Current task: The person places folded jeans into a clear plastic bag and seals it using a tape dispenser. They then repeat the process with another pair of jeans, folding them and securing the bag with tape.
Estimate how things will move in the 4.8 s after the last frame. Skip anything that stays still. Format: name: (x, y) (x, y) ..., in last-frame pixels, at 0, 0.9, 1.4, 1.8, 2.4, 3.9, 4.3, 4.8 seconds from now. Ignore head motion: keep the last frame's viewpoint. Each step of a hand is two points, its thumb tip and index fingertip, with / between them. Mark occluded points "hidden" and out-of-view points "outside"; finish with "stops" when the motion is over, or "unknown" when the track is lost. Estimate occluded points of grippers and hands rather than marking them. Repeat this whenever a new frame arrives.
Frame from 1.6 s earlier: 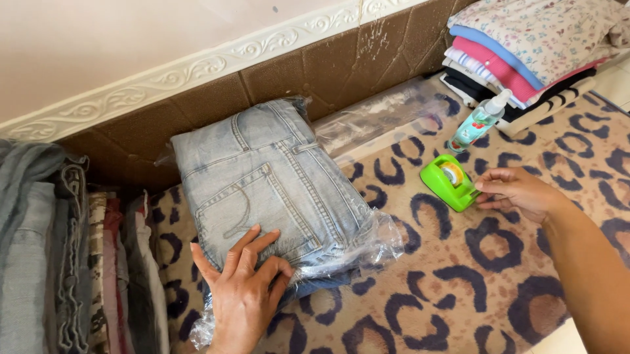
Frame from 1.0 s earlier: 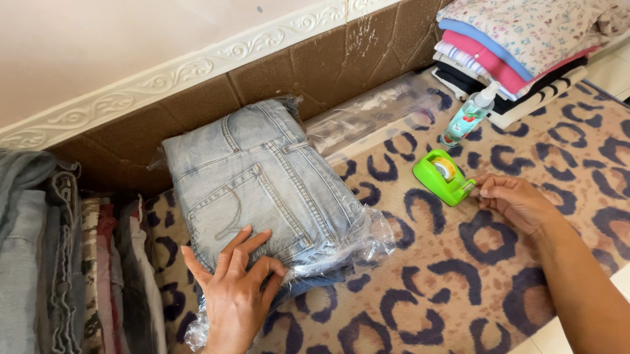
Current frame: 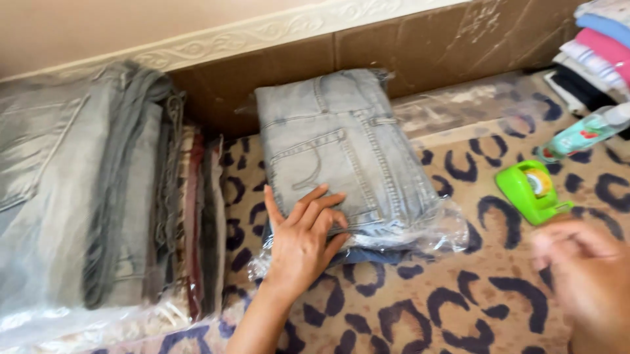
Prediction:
left hand: (347, 232)/(339, 227) (349, 231)/(336, 224) (352, 234)/(339, 224) (351, 236)/(339, 228) (351, 233)/(340, 227) (276, 268)/(277, 268) (370, 276)/(376, 265) (432, 252)/(414, 253)
right hand: (532, 245)/(533, 236) (363, 244)/(363, 240) (365, 238)/(366, 234) (367, 236)/(373, 204) (364, 220)/(363, 196) (441, 247)/(434, 239) (443, 228)/(439, 215) (433, 262)/(437, 245)

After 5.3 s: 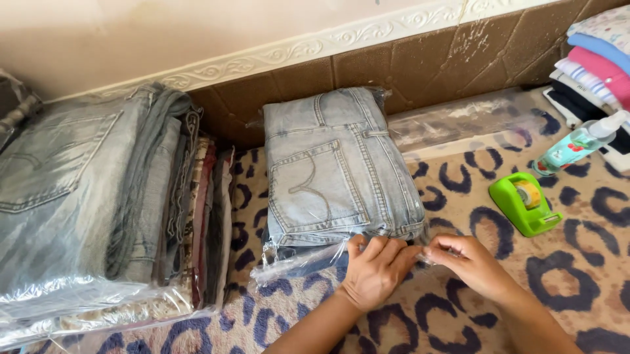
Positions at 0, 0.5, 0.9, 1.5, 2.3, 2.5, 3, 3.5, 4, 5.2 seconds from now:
left hand: (415, 253)/(417, 248) (414, 260)/(409, 259) (405, 280)/(403, 301) (419, 253)/(430, 252) (421, 268)/(438, 256) (426, 265)/(434, 272) (427, 251)/(432, 257) (410, 251)/(401, 258) (382, 263)/(387, 268) (374, 264)/(373, 272)
right hand: (427, 250)/(438, 264) (428, 256)/(430, 257) (426, 251)/(426, 260) (437, 264)/(422, 271) (428, 267)/(421, 274) (455, 265)/(443, 276) (409, 289)/(415, 294) (401, 270)/(403, 276) (404, 274)/(399, 269) (391, 267)/(393, 264)

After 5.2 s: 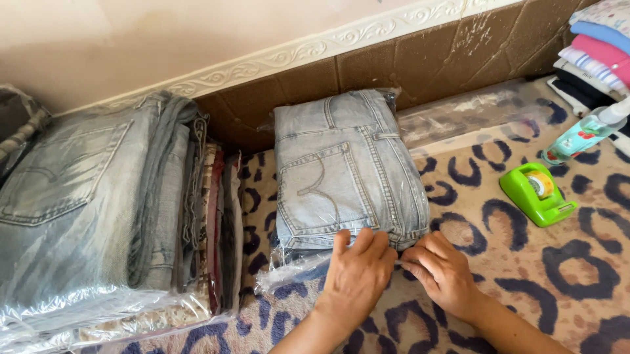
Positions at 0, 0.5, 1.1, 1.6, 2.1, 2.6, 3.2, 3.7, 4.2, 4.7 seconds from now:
right hand: (403, 261)/(404, 258) (401, 265)/(404, 255) (401, 261)/(402, 259) (402, 260)/(402, 259) (552, 201)/(550, 198) (565, 202)/(558, 203) (567, 206)/(564, 205) (569, 220)/(575, 226) (531, 248)/(532, 240) (404, 273)/(404, 270)

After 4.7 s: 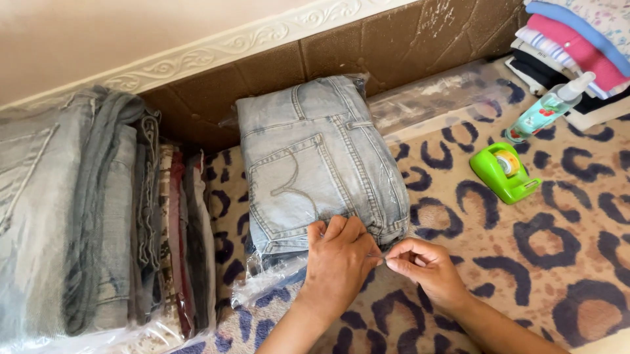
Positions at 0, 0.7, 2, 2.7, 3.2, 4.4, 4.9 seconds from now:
left hand: (380, 253)/(366, 252) (383, 257)/(372, 258) (384, 254)/(369, 257) (368, 245)/(358, 235) (358, 246)/(351, 234) (270, 288)/(267, 280) (299, 285)/(292, 316)
right hand: (389, 263)/(388, 260) (390, 259)/(390, 255) (389, 261)/(386, 255) (385, 261)/(381, 251) (389, 265)/(387, 250) (361, 273)/(343, 240) (360, 280)/(348, 262)

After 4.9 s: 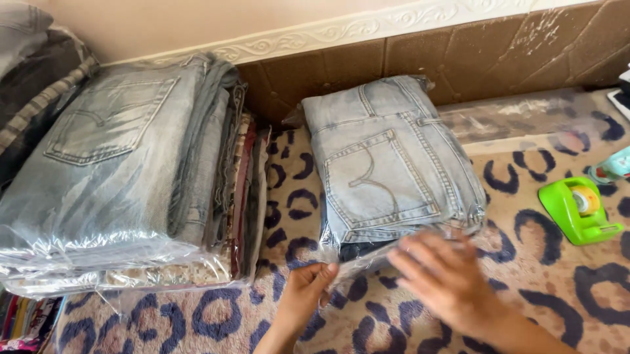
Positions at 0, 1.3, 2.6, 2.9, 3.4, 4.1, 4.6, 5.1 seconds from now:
left hand: (336, 266)/(324, 291) (335, 262)/(333, 288) (349, 270)/(350, 248) (356, 262)/(339, 258) (379, 266)/(367, 257) (371, 259)/(376, 264) (379, 267)/(372, 252) (379, 261)/(373, 261)
right hand: (397, 275)/(392, 252) (364, 292)/(359, 284) (365, 278)/(365, 275) (367, 259)/(372, 263) (366, 246)/(378, 251) (388, 262)/(378, 251) (393, 251)/(396, 264) (439, 249)/(436, 238)

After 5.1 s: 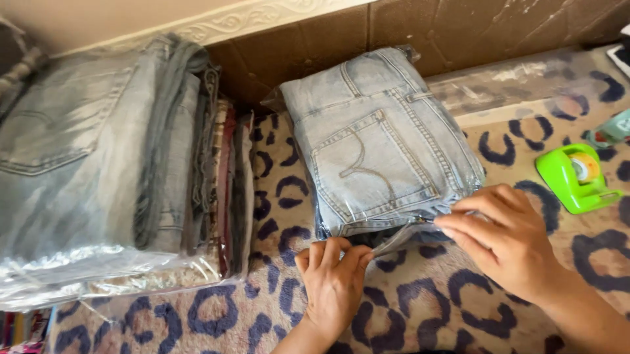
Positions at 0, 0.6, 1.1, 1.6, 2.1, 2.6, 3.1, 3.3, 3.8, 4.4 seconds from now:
right hand: (436, 234)/(432, 225) (375, 245)/(381, 245) (395, 240)/(394, 227) (624, 194)/(625, 187) (605, 191)/(597, 191) (598, 191)/(600, 193) (608, 207)/(602, 199) (603, 208)/(607, 211) (601, 204)/(605, 207) (545, 237)/(543, 230)

